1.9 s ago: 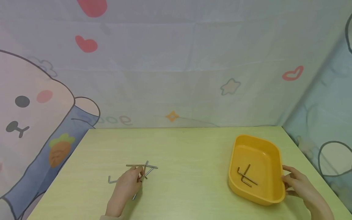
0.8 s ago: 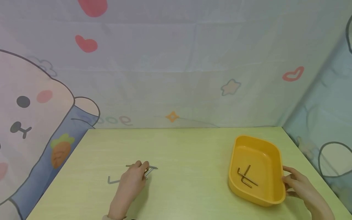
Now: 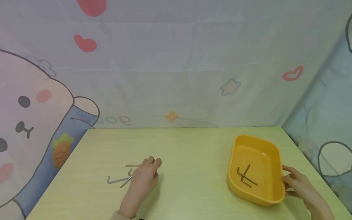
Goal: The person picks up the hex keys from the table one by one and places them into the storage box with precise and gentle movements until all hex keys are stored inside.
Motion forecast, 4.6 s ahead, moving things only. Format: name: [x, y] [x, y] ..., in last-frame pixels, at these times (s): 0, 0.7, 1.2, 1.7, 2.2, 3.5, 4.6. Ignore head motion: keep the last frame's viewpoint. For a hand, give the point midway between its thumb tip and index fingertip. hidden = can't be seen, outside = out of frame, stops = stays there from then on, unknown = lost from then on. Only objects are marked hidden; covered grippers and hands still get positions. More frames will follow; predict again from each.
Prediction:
bronze hex key: hidden hidden hidden hidden hidden [229, 153] [245, 154]
left hand: [156, 165] [171, 165] [182, 166] [191, 164] [204, 163] [239, 166] [255, 172]

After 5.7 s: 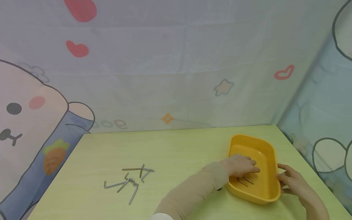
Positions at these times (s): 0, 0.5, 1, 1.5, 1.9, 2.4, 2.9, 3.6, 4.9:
left hand: [247, 168] [246, 163] [245, 164] [238, 163] [228, 163] [211, 163] [199, 165] [184, 163] [159, 159]

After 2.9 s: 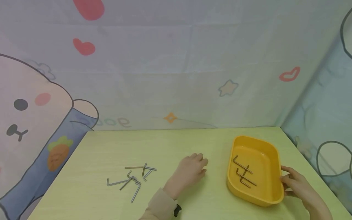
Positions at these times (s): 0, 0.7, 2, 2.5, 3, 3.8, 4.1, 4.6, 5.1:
left hand: [201, 165] [186, 162] [162, 158] [154, 163] [154, 164] [154, 163] [155, 162] [155, 161] [158, 159]

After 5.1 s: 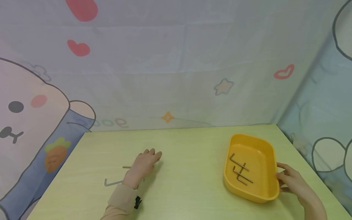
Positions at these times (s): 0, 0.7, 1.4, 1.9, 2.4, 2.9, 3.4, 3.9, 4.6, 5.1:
left hand: [155, 158] [166, 156] [180, 155] [189, 156] [196, 155] [204, 158] [212, 162] [217, 161] [227, 158] [235, 164]

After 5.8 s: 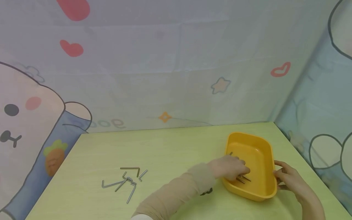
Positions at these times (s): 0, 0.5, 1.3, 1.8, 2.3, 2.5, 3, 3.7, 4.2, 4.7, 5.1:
left hand: [234, 172] [234, 176] [234, 176] [233, 172] [231, 171] [228, 169] [217, 168] [203, 167] [193, 169] [179, 171] [171, 172]

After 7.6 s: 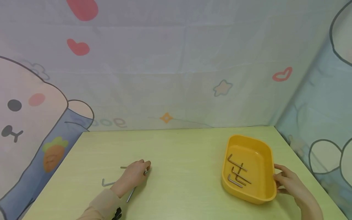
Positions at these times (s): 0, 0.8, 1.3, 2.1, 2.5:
small silver hex key: [147, 172] [147, 169] [152, 166] [167, 162] [176, 161]
left hand: [146, 169] [147, 166] [153, 162] [165, 160] [173, 159]

